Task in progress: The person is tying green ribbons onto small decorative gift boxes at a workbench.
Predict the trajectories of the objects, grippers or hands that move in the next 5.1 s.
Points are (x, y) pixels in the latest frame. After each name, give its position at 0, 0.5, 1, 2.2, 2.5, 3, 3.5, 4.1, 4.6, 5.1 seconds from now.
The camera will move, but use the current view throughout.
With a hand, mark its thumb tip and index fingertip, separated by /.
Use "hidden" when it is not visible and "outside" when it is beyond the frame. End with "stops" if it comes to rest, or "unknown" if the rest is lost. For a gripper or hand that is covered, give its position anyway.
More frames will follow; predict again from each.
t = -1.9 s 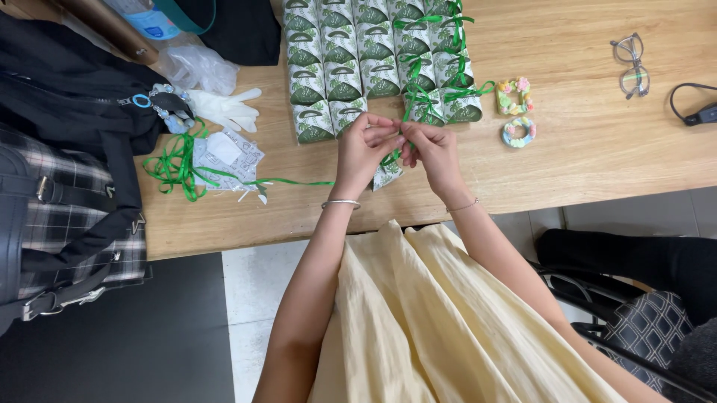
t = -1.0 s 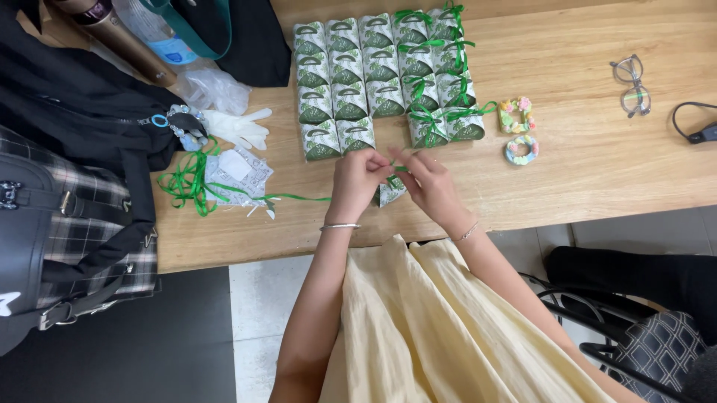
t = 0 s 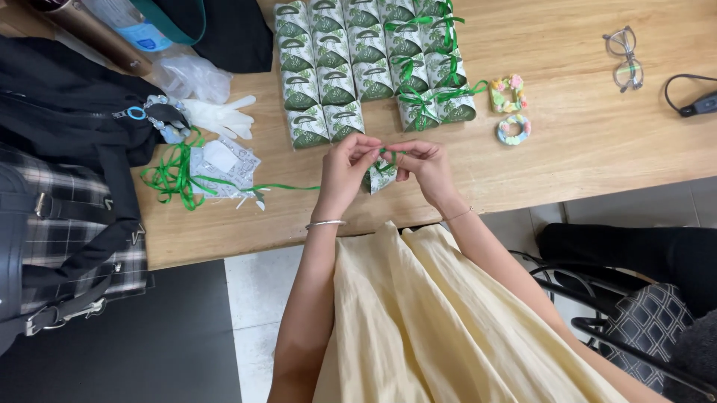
small green and white gift box: (382, 177) (378, 169) (377, 170) (381, 155) (379, 168) (376, 156) (369, 159) (377, 162) (375, 170) (376, 172)
short green ribbon: (385, 159) (381, 159) (378, 164) (378, 145) (377, 158) (376, 151) (375, 156) (372, 151) (377, 163) (377, 169)
left hand: (378, 151)/(378, 145) (326, 145)/(328, 140) (301, 162)/(304, 158) (291, 165)/(294, 160) (302, 145)/(299, 141) (325, 117)/(325, 118) (366, 187)/(342, 152) (377, 169)/(367, 148) (362, 164)/(357, 163) (363, 170)/(359, 179)
right hand: (392, 156)/(390, 149) (443, 153)/(437, 154) (456, 156)/(450, 157) (470, 120)/(465, 120) (462, 133)/(456, 135) (434, 163)/(431, 165) (379, 170)/(383, 143) (379, 151)/(380, 146) (386, 160)/(388, 158) (396, 166)/(401, 171)

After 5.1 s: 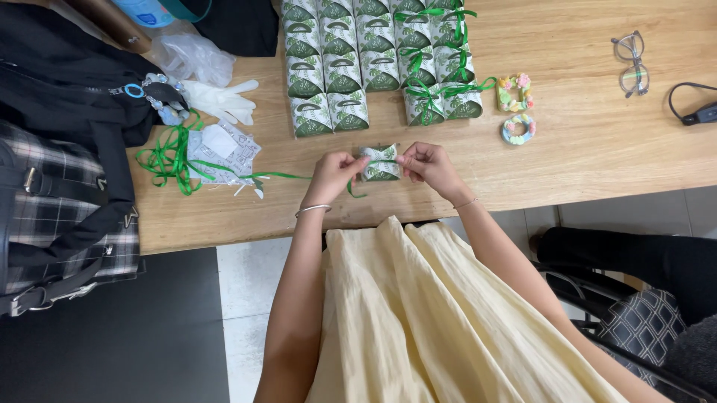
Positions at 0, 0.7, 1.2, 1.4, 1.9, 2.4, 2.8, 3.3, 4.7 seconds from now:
small green and white gift box: (380, 163) (373, 157) (365, 160) (361, 164) (367, 154) (369, 158) (370, 161) (370, 166) (372, 170)
short green ribbon: (381, 161) (371, 155) (366, 145) (366, 154) (364, 148) (367, 149) (369, 145) (367, 146) (368, 153)
left hand: (367, 161)/(362, 171) (357, 141)/(362, 140) (346, 144)/(347, 147) (345, 139)/(346, 143) (336, 147)/(340, 144) (361, 154)/(363, 138) (370, 152)/(365, 143) (368, 153)/(368, 141) (368, 151)/(364, 151)
right hand: (401, 159)/(405, 164) (388, 156)/(390, 156) (380, 134)/(380, 137) (389, 139)/(390, 143) (394, 147)/(391, 151) (383, 131)/(379, 132) (374, 139)/(368, 134) (374, 147)/(368, 144) (374, 142)/(374, 142)

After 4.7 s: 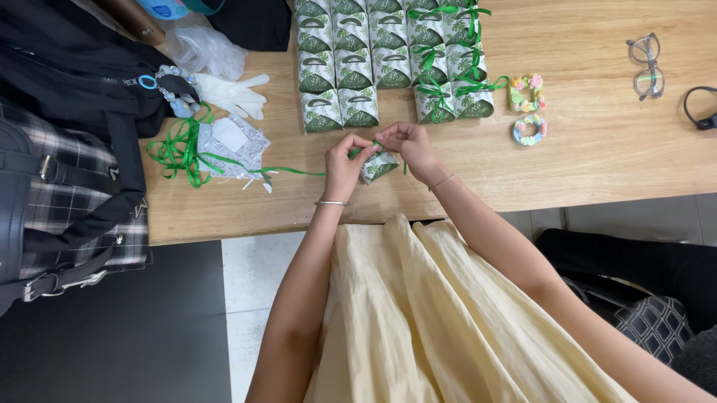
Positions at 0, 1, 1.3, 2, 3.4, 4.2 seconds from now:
left hand: (374, 146)/(370, 146) (382, 152)/(376, 146) (378, 148)/(378, 143) (378, 145)/(374, 136) (357, 156)/(347, 151) (337, 185)/(337, 187)
right hand: (381, 137)/(380, 137) (382, 144)/(382, 141) (395, 127)/(389, 136) (385, 139)/(383, 141) (405, 137)/(405, 142) (400, 152)/(402, 136)

